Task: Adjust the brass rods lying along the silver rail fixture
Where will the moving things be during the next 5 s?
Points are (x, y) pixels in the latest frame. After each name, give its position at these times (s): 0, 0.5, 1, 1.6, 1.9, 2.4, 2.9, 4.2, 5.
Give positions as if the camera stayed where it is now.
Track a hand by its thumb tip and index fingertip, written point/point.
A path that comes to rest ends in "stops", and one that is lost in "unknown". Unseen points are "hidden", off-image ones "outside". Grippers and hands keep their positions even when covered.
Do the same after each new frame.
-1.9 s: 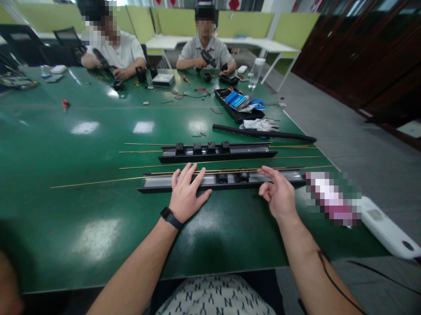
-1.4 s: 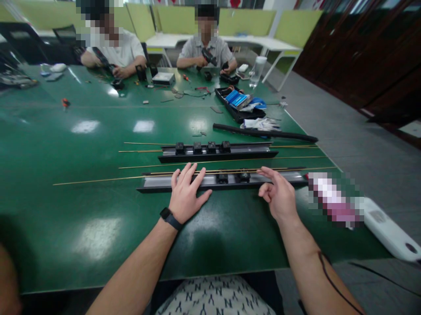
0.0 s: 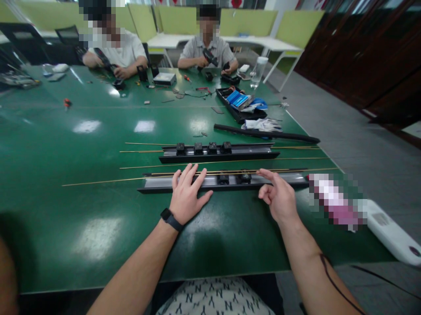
long thin brass rod: (204, 173) (207, 174) (210, 173) (215, 172) (215, 173) (219, 172) (221, 172) (227, 172) (230, 172)

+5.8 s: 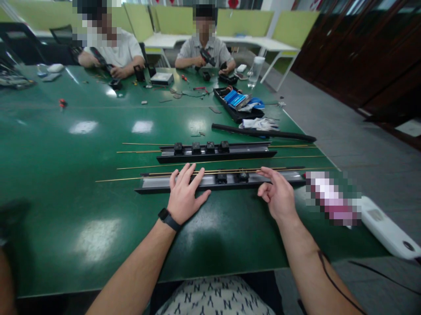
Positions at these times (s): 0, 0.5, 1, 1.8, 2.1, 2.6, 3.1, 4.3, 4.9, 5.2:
long thin brass rod: (232, 171) (235, 171) (237, 170) (242, 171) (243, 170) (247, 171) (247, 171) (241, 171) (227, 171) (223, 172)
right hand: (273, 170)/(262, 168) (275, 170)/(263, 168) (274, 170)/(262, 168) (274, 170)/(263, 168) (273, 170)/(261, 169) (273, 170)/(261, 169) (273, 170)/(262, 169) (271, 171)/(263, 168) (265, 173)/(256, 169) (271, 171)/(261, 168)

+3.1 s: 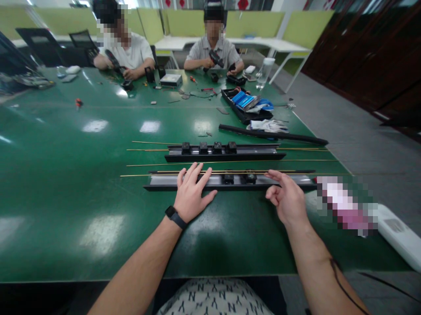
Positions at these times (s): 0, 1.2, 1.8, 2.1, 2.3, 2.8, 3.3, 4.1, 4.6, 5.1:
long thin brass rod: (255, 172) (249, 173) (234, 172) (230, 172) (225, 172) (219, 172) (212, 172) (202, 173) (201, 173) (199, 173)
right hand: (282, 172)/(270, 171) (280, 173)/(271, 171) (274, 176)/(264, 171) (280, 174)/(270, 171) (274, 176)/(263, 171) stops

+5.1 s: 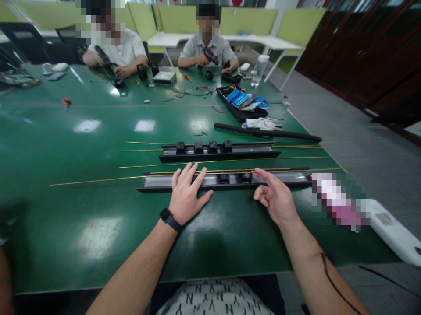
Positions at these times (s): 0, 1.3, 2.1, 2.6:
long thin brass rod: (193, 173) (185, 174) (179, 174) (177, 174)

